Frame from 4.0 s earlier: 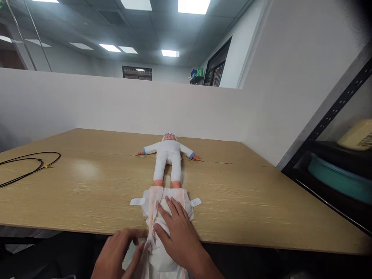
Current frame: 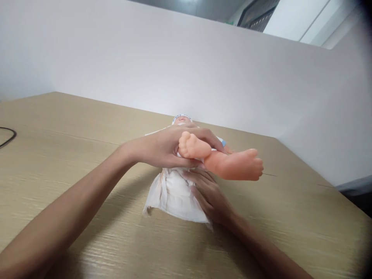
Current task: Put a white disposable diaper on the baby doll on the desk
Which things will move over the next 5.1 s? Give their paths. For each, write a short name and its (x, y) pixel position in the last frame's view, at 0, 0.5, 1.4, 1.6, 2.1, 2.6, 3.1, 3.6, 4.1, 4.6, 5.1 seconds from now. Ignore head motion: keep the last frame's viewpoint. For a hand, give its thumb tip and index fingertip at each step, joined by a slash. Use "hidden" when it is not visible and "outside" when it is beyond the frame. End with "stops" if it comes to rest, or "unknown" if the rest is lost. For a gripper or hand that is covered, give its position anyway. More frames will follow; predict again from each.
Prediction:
baby doll in white outfit: (183, 143) (188, 152) (183, 154) (183, 154) (184, 150) (184, 150) (184, 150) (184, 145) (184, 150) stops
white disposable diaper: (177, 194) (180, 196) (185, 193) (185, 193) (182, 195) (188, 168) (184, 156) (184, 155) (181, 155) (188, 157) (178, 161)
left hand: (204, 165)/(226, 154) (207, 186)/(226, 183) (151, 205)/(171, 203) (149, 204)/(171, 202) (164, 222)/(170, 202) (179, 155)/(181, 155) (185, 131)/(180, 138) (184, 131)/(179, 138) (173, 142)/(173, 140) (195, 146)/(199, 146) (202, 151)/(202, 148)
right hand: (193, 186)/(183, 177) (207, 192)/(227, 174) (217, 197)/(210, 195) (215, 196)/(208, 196) (203, 222)/(197, 200) (208, 163)/(212, 173) (200, 141)/(200, 147) (214, 150)/(216, 153) (187, 152)/(184, 138) (211, 154)/(207, 151) (205, 161)/(208, 160)

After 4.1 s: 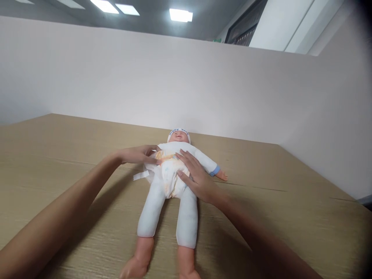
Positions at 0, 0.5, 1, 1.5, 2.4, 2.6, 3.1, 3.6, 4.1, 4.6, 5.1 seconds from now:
white disposable diaper: (173, 175) (180, 178) (171, 181) (169, 190) (167, 200) (166, 201) (166, 202) (167, 198) (171, 194) (164, 191) (172, 191)
left hand: (163, 162)/(164, 158) (185, 166)/(191, 165) (195, 169)/(197, 165) (193, 182)/(193, 173) (189, 189)/(194, 174) (192, 190)/(194, 174) (190, 189)/(194, 175) (188, 175)/(192, 175) (172, 168)/(178, 161) (138, 180)/(131, 179) (136, 171)/(127, 184)
right hand: (179, 172)/(175, 155) (205, 173)/(201, 168) (202, 178)/(206, 176) (201, 182)/(208, 190) (187, 174)/(191, 183) (192, 174)/(196, 185) (189, 174)/(194, 188) (200, 184)/(191, 184) (203, 188)/(191, 182) (175, 172)/(170, 168) (152, 165)/(146, 162)

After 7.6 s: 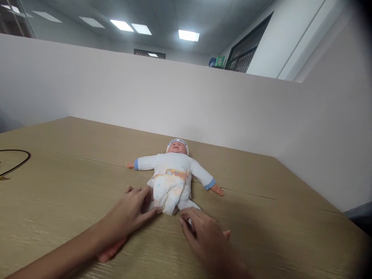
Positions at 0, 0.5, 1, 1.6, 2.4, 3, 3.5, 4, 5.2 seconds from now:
left hand: (161, 209)/(151, 206) (161, 204)/(161, 202) (161, 204)/(153, 191) (163, 204)/(164, 192) (161, 197)/(167, 193) (162, 197)/(165, 191) (165, 211)/(165, 201) (158, 208)/(165, 198) (142, 179)/(143, 173)
right hand: (184, 220)/(181, 223) (171, 208)/(171, 207) (179, 207)/(184, 200) (176, 207)/(180, 206) (170, 204)/(172, 209) (171, 208)/(174, 206) (171, 210)/(173, 208) (176, 209)/(174, 203) unknown

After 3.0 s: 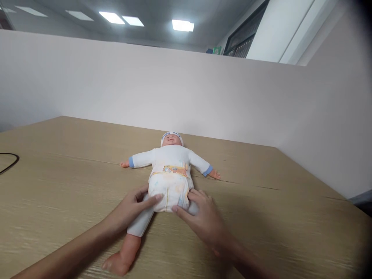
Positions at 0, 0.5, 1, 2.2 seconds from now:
left hand: (163, 195)/(166, 188) (166, 209)/(166, 198) (158, 207)/(166, 195) (140, 177)/(141, 170)

